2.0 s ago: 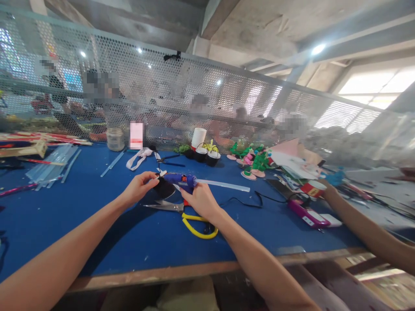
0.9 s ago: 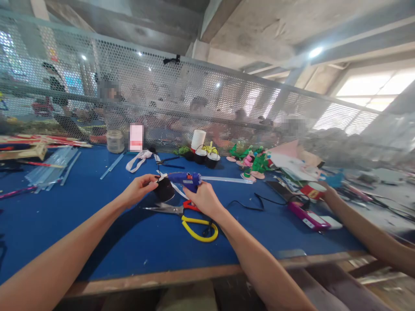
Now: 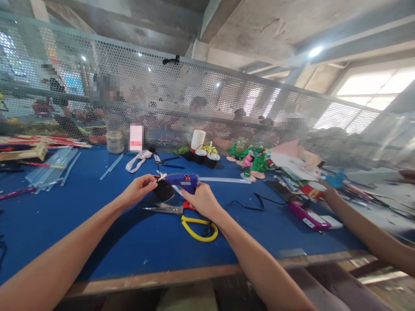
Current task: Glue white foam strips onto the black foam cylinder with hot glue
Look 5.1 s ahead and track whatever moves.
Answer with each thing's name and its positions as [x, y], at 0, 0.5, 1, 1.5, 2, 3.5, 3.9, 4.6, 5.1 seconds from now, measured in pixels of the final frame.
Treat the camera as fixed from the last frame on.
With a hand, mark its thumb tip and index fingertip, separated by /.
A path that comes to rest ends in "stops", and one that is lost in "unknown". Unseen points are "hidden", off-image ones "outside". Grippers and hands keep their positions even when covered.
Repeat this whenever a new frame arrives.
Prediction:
black foam cylinder with white trim: [164, 190] [164, 190] [164, 189] [164, 189] [164, 189] [171, 194] [172, 198] stops
blue hot glue gun: [185, 181] [189, 179] [189, 178] [190, 177] [190, 178] [209, 187] stops
left hand: [160, 183]/[156, 186] [159, 184]/[155, 187] [160, 183]/[155, 187] [159, 184]/[154, 187] [159, 184]/[154, 187] [167, 192]/[166, 195] [170, 190]/[165, 193] [166, 188]/[161, 192] [172, 195]/[170, 191]
right hand: [182, 189]/[186, 195] [185, 188]/[189, 195] [185, 187]/[190, 194] [187, 186]/[191, 194] [186, 187]/[191, 194] [172, 184]/[174, 189] [182, 179]/[183, 183] [182, 182]/[184, 185] [177, 188]/[180, 192]

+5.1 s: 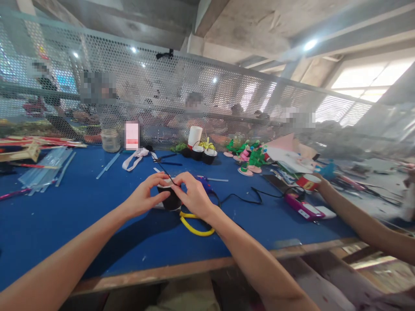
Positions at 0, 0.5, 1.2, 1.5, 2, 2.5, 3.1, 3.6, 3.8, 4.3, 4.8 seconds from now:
black foam cylinder with white trim: [169, 196] [171, 199] [166, 190] [165, 190] [162, 187] stops
blue hot glue gun: [204, 183] [204, 183] [198, 180] [198, 180] [189, 171] [181, 180] [180, 182] [184, 178] [182, 179] [186, 175] [183, 178]
left hand: [169, 192]/[167, 188] [169, 194]/[166, 197] [164, 185]/[158, 187] [162, 186]/[156, 187] [159, 183]/[153, 185] stops
right hand: [174, 185]/[177, 189] [177, 180]/[180, 182] [201, 184]/[203, 186] [202, 188]/[203, 188] [184, 181]/[186, 183] [178, 187]/[175, 187] [176, 189]/[177, 193] [179, 186]/[186, 195] stops

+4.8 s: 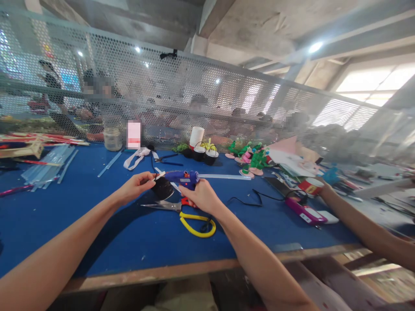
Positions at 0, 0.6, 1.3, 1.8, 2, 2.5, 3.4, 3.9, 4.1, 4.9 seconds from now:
black foam cylinder with white trim: [162, 187] [163, 187] [163, 187] [166, 189] [169, 191] [169, 195] [168, 199] stops
blue hot glue gun: [184, 178] [185, 178] [197, 169] [192, 177] [204, 183] stops
left hand: [159, 182]/[152, 185] [159, 183]/[152, 186] [159, 183]/[151, 186] [163, 191]/[160, 194] [165, 193]/[166, 197] [165, 188]/[160, 190] [163, 188]/[158, 192] [162, 188]/[163, 186] [166, 193]/[166, 185] [168, 190]/[168, 189]
right hand: [180, 186]/[184, 196] [181, 187]/[186, 196] [191, 174]/[193, 178] [190, 171]/[189, 174] [172, 177]/[167, 182] [179, 177]/[182, 181] [177, 180]/[178, 183] [177, 182]/[180, 185] [175, 184]/[177, 187] [176, 186]/[178, 189]

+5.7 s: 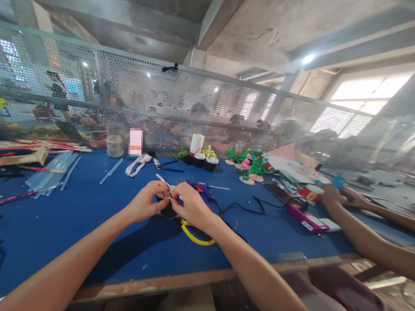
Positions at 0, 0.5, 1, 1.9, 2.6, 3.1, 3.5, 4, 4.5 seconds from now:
black foam cylinder with white trim: [167, 206] [176, 208] [168, 197] stops
blue hot glue gun: [204, 189] [204, 189] [198, 187] [189, 184] [186, 188] [186, 187] [185, 190] [191, 185] [191, 184]
left hand: [169, 199]/[167, 201] [173, 200]/[170, 202] [165, 191]/[161, 194] [163, 189]/[157, 192] [165, 190]/[158, 193] [164, 189]/[156, 192] stops
right hand: [174, 199]/[176, 203] [185, 181]/[185, 183] unknown

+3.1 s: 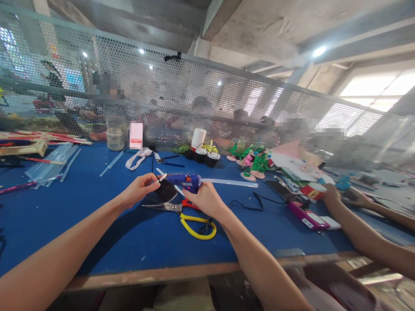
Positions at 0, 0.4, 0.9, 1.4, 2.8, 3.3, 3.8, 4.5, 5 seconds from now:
black foam cylinder with white trim: [165, 190] [166, 191] [166, 190] [166, 189] [166, 190] [167, 189] [166, 187] [170, 194] [170, 200]
blue hot glue gun: [186, 181] [185, 184] [191, 179] [191, 178] [192, 177] [200, 169] [195, 181] [201, 184] [201, 184]
left hand: [164, 183]/[156, 186] [163, 184]/[155, 186] [161, 185]/[154, 187] [161, 184]/[153, 188] [162, 186]/[155, 188] [162, 185]/[155, 188] [162, 189]/[160, 191] stops
right hand: [184, 189]/[186, 193] [184, 191]/[186, 195] [187, 187]/[192, 195] [188, 187]/[194, 196] [188, 185]/[193, 194] [194, 177]/[197, 180] [196, 176]/[197, 181] [179, 178]/[180, 182] [179, 180]/[182, 184]

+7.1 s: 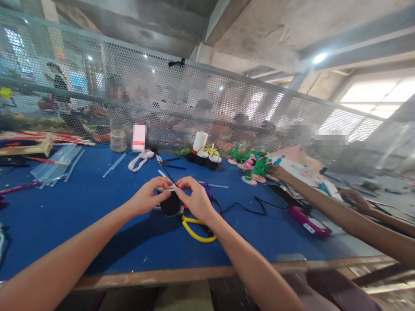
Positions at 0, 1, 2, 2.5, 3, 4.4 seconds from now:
black foam cylinder with white trim: [170, 201] [169, 193] [165, 189] stops
blue hot glue gun: [204, 187] hidden [190, 179] [187, 181] [189, 179] [194, 178]
left hand: [171, 192]/[168, 194] [168, 189]/[161, 191] [163, 182]/[159, 185] stops

